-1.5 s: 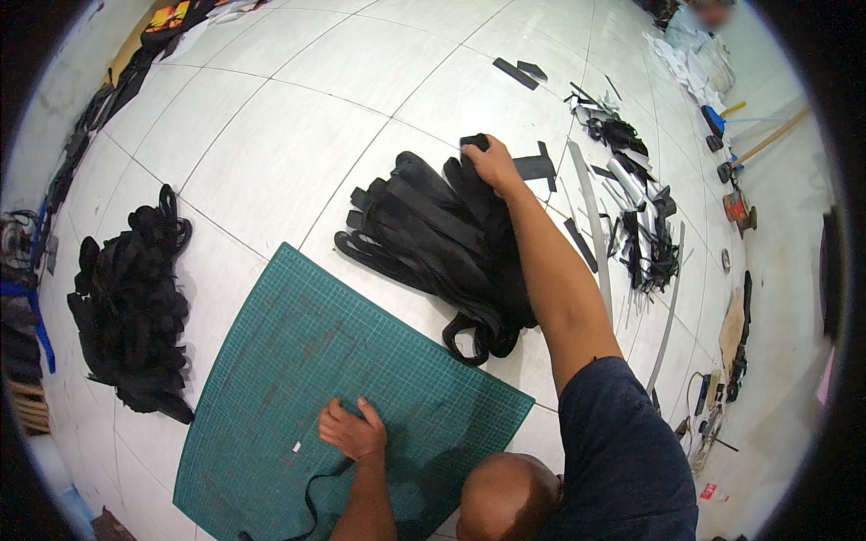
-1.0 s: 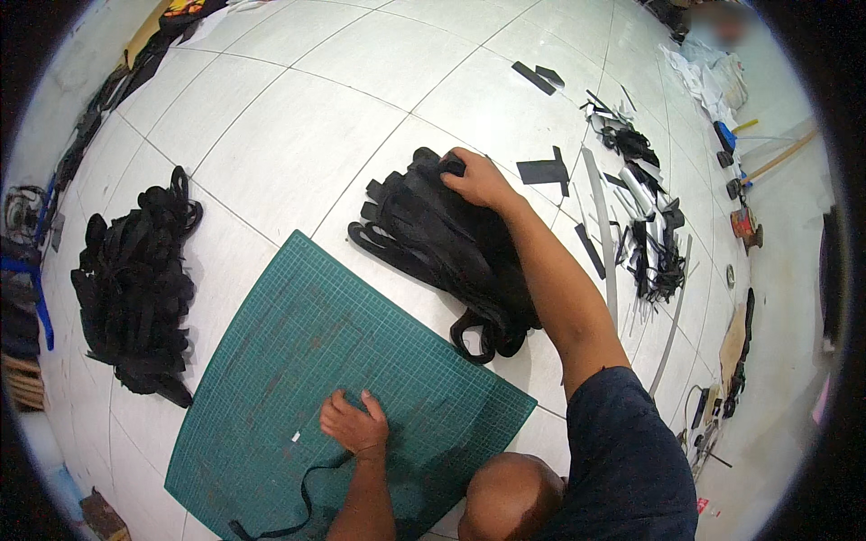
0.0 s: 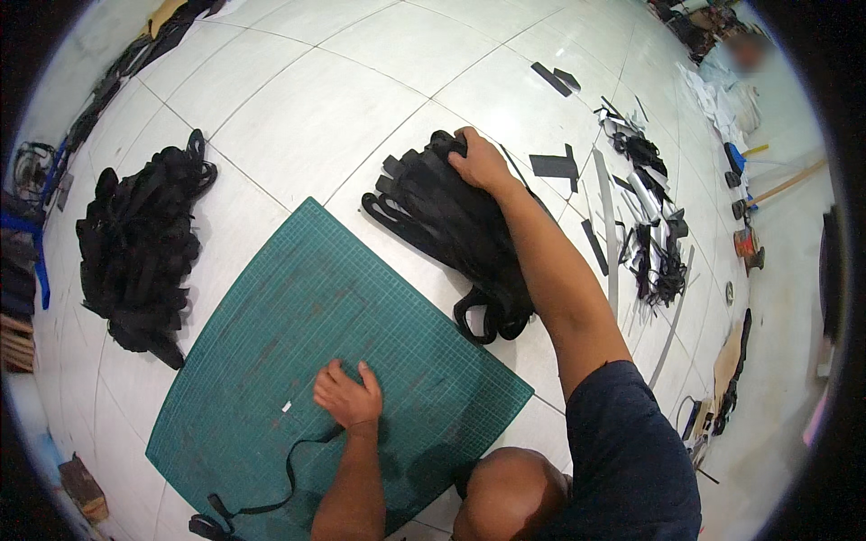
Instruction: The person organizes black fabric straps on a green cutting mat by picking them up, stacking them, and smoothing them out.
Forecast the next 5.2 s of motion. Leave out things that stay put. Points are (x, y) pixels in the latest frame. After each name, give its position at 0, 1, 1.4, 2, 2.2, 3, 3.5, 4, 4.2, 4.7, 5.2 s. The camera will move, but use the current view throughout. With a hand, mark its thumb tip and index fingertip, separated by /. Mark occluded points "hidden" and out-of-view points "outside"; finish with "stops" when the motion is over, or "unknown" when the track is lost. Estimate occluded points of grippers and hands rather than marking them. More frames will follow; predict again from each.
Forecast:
bundle of folded black straps: (498, 223) (514, 221) (506, 228) (541, 226) (568, 228) (610, 456) (316, 476) (318, 446) (304, 439) stops
right hand: (453, 154)/(461, 136) (499, 135)/(500, 136) (455, 152)/(479, 147) (540, 142)/(537, 145) (610, 160)/(601, 161) (751, 436)/(753, 399) (217, 413)/(218, 406) (271, 361)/(267, 325) (395, 228)/(397, 216) (393, 180)/(422, 161) (463, 138)/(464, 138)

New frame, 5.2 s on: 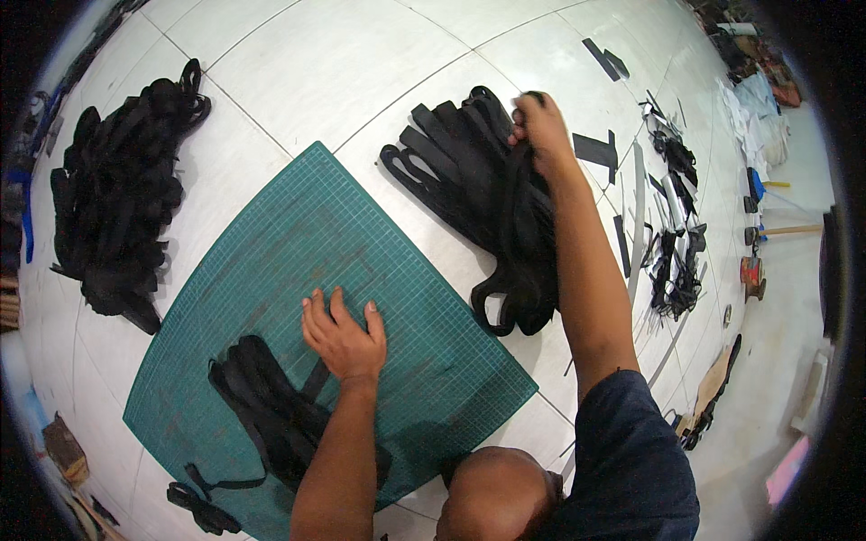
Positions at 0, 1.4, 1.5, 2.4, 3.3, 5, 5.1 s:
thick bundle of folded black straps: (521, 196) (530, 204) (530, 205) (507, 188) (605, 233) (303, 475) (307, 445)
right hand: (508, 100)/(508, 99) (557, 99)/(549, 99) (550, 96)/(543, 99) (476, 91)/(503, 99) (702, 188)/(686, 170) (193, 425)/(199, 391) (209, 403)/(220, 358)

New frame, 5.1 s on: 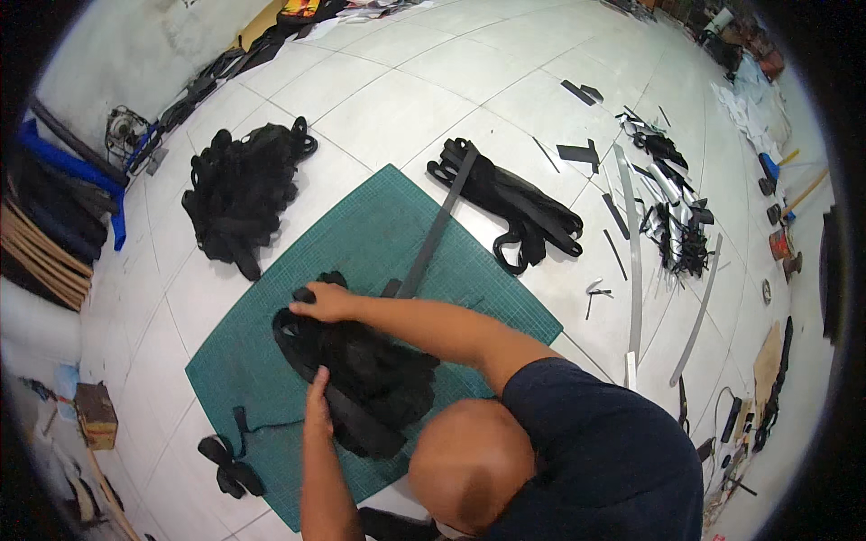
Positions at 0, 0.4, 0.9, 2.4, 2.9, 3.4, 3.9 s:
long single black strap: (437, 230) (437, 230) (428, 265) (475, 217) (443, 229) (418, 239) (433, 221)
left hand: (311, 376)/(321, 365) (332, 371)/(310, 372) (380, 360)/(357, 335) (371, 354)/(347, 331) (438, 343)/(400, 297) (291, 361)/(287, 341) (242, 365)/(240, 347)
right hand: (285, 307)/(299, 297) (349, 279)/(359, 264) (419, 320)/(413, 313) (535, 152)/(533, 147) (413, 330)/(403, 314) (503, 171)/(500, 163) (572, 111)/(577, 112)

